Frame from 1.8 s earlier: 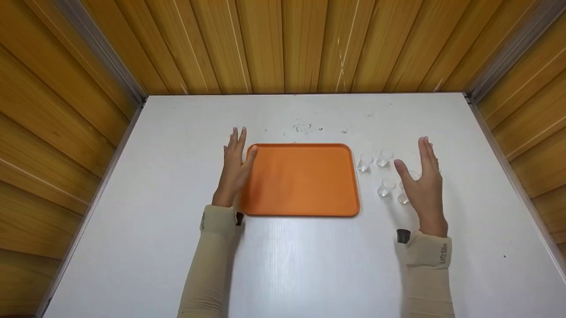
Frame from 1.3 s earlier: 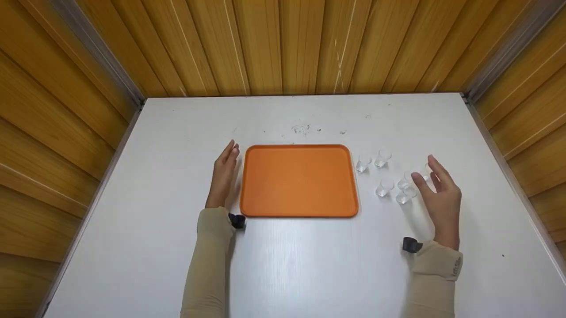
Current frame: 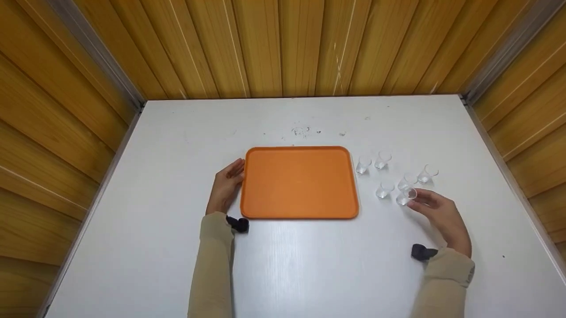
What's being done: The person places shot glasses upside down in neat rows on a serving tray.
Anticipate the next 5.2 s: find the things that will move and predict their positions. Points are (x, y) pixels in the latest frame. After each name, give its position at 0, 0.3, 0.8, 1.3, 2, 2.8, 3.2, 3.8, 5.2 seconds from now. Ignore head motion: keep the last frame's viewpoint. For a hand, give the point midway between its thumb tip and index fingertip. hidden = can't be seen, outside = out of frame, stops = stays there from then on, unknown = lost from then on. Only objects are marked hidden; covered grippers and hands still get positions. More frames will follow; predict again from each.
clear shot glass: (406, 197) (406, 196) (406, 196) (406, 196) (411, 188) (398, 174) (384, 168) (357, 154) (294, 143)
right hand: (416, 201) (411, 201) (407, 202) (407, 202) (412, 196) (400, 181) (388, 175) (363, 161) (301, 144)

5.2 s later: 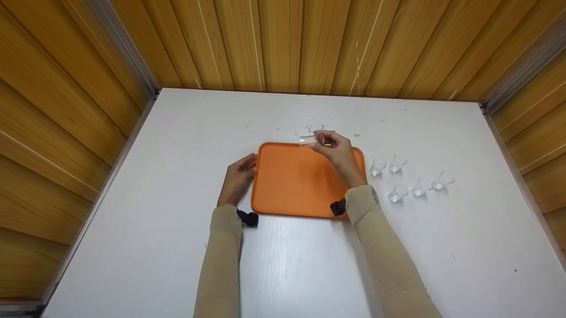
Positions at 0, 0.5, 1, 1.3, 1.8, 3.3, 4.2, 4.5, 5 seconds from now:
clear shot glass: (310, 140) (296, 142) (287, 149) (282, 153) (278, 156) stops
right hand: (317, 142) (302, 143) (291, 148) (286, 150) (282, 153) (288, 151) (337, 140) (359, 148) (392, 165)

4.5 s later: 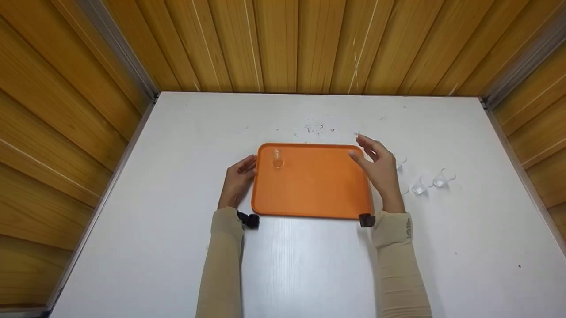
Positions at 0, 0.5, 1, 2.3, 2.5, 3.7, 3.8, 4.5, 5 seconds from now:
clear shot glass: (404, 189) (404, 189) (404, 189) (399, 191) (398, 191) (398, 192) (398, 192) (388, 180) (374, 166)
right hand: (358, 147) (391, 163) (407, 180) (401, 196) (400, 197) (397, 199) (397, 199) (386, 187) (376, 172)

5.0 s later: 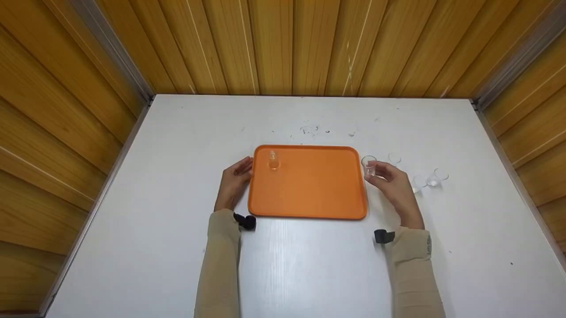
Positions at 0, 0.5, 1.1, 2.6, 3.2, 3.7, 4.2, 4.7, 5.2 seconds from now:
clear shot glass: (369, 166) (350, 154) (330, 147) (312, 148) (311, 154) (306, 157) stops
right hand: (371, 172) (356, 161) (336, 154) (318, 152) (315, 153) (310, 155) stops

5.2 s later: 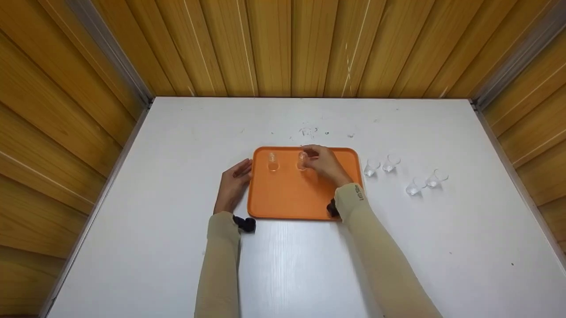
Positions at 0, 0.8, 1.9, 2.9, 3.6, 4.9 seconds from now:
right hand: (306, 158) (318, 148) (373, 155) (381, 164) (379, 169) (373, 176)

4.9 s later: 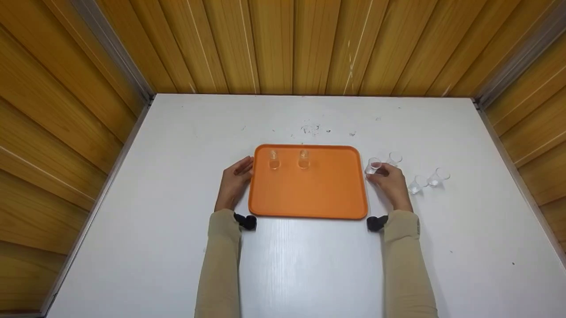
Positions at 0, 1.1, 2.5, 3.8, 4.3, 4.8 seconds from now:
clear shot glass: (373, 165) (374, 162) (354, 148) (335, 158) stops
right hand: (374, 175) (377, 169) (360, 154) (341, 156) stops

